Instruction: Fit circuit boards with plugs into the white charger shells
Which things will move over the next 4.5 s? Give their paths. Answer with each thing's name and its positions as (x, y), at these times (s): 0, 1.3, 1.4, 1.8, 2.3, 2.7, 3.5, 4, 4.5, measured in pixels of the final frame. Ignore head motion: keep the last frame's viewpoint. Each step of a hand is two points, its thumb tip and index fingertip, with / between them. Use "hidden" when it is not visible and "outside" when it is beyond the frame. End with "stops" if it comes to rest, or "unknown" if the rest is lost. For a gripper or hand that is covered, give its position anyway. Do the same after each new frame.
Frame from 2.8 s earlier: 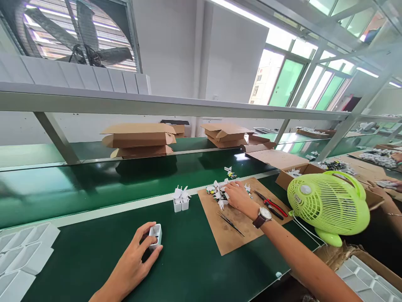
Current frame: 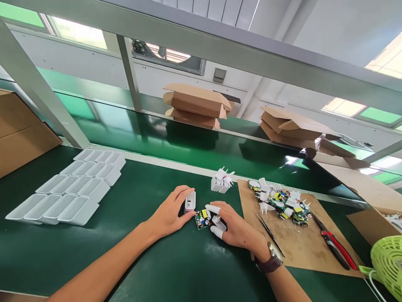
white charger shell: (190, 201) (186, 215) (187, 214) (184, 212) (184, 214) stops
circuit board with white plug: (203, 219) (205, 215) (208, 212) (202, 215) stops
left hand: (162, 205)/(166, 187) (159, 217)/(164, 196) (160, 214)/(164, 195) (159, 205)/(162, 194) (160, 205)/(164, 195) stops
right hand: (187, 223)/(177, 206) (186, 211)/(180, 199) (188, 210)/(184, 196) (184, 219)/(181, 205) (184, 220)/(182, 204) (184, 219)/(182, 206) stops

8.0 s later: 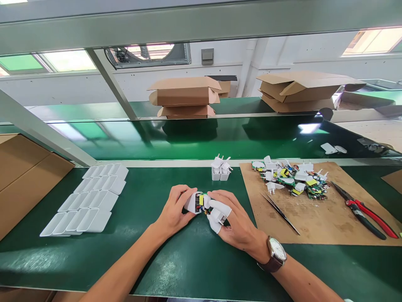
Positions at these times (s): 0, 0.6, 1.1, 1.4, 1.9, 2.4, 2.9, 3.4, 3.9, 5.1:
white charger shell: (192, 203) (192, 203) (192, 204) (191, 204) (191, 204) (191, 204) (191, 204) (191, 207) (192, 209) (201, 213)
circuit board with white plug: (201, 202) (201, 202) (201, 203) (201, 203) (201, 203) (201, 202) (201, 203) (200, 206) (200, 207) (203, 219)
left hand: (167, 201)/(169, 186) (167, 200)/(169, 186) (166, 200)/(168, 187) (166, 200)/(169, 186) (167, 200)/(169, 186) (166, 200)/(169, 187) (168, 201)/(169, 187) (172, 207)/(170, 188) (173, 208)/(173, 190) (172, 213)/(177, 194)
right hand: (188, 209)/(180, 197) (188, 210)/(180, 198) (188, 210)/(180, 200) (188, 210)/(180, 201) (189, 210)/(181, 199) (189, 210)/(181, 200) (188, 210)/(181, 199) (185, 216)/(182, 198) (188, 219)/(181, 202) (185, 216)/(183, 190)

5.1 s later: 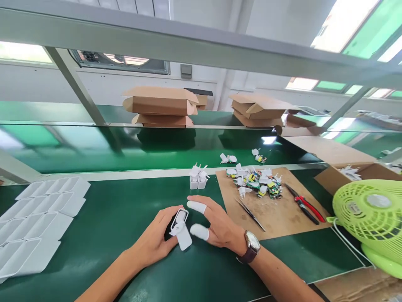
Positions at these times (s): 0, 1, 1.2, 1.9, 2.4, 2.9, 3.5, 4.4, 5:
white charger shell: (179, 221) (182, 220) (180, 221) (180, 220) (183, 218) (179, 221) (186, 209) (182, 213) (181, 210)
circuit board with white plug: (180, 227) (175, 222) (173, 224) (173, 223) (177, 220) (172, 222) (180, 202) (176, 209) (175, 212)
circuit board with white plug: (228, 159) (266, 155) (300, 164) hidden hidden hidden hidden hidden hidden
circuit board with white plug: (259, 156) (259, 156) (259, 156) (259, 156) (226, 147) hidden hidden hidden hidden
left hand: (150, 226)/(155, 205) (153, 222)/(158, 209) (153, 220)/(158, 208) (153, 220)/(158, 207) (155, 222)/(160, 207) (153, 218)/(155, 204) (149, 210)/(147, 189) (147, 217)/(135, 187) (151, 216)/(138, 186)
right hand: (163, 226)/(161, 199) (231, 158)/(224, 152) (250, 165)/(253, 161) (223, 158)/(224, 154) (204, 155)/(205, 150) unknown

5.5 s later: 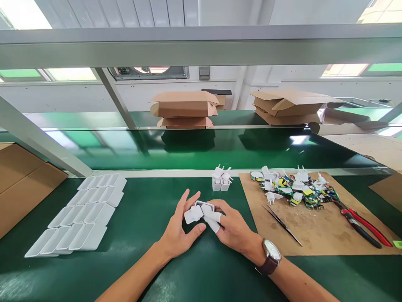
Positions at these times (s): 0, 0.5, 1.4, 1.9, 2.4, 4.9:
white charger shell: (205, 210) (203, 213) (203, 214) (206, 216) (206, 218) (46, 291)
circuit board with white plug: (197, 212) (196, 212) (205, 195) (205, 198) (206, 199) hidden
left hand: (173, 219)/(159, 186) (175, 220)/(161, 188) (177, 221)/(166, 192) (177, 221)/(170, 196) (177, 222)/(171, 197) unknown
right hand: (184, 216)/(176, 216) (184, 219)/(174, 216) (181, 205)/(175, 201) (179, 210)/(172, 206) (179, 210)/(173, 206) (188, 235)/(176, 224)

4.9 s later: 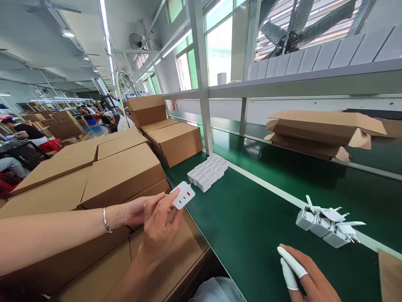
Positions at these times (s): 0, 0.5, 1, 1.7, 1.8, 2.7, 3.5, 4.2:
white charger shell: (182, 195) (279, 276) (282, 280) (263, 257) (263, 256) (285, 281) (284, 282) (281, 277)
circuit board with white plug: hidden hidden hidden (277, 268) (277, 268) hidden (293, 294) (287, 286)
left hand: (150, 198)/(151, 188) (231, 249)/(239, 244) (233, 252)/(234, 240) (225, 222)/(230, 223) (225, 222)/(230, 224) (229, 251)/(234, 229) (238, 264)/(235, 230) (240, 261)/(238, 230)
right hand: (260, 270)/(249, 246) (245, 267)/(255, 239) (246, 267)/(254, 237) (249, 261)/(256, 237) (249, 260)/(256, 238) (252, 261)/(255, 236) (268, 269)/(264, 240) (259, 266)/(259, 242)

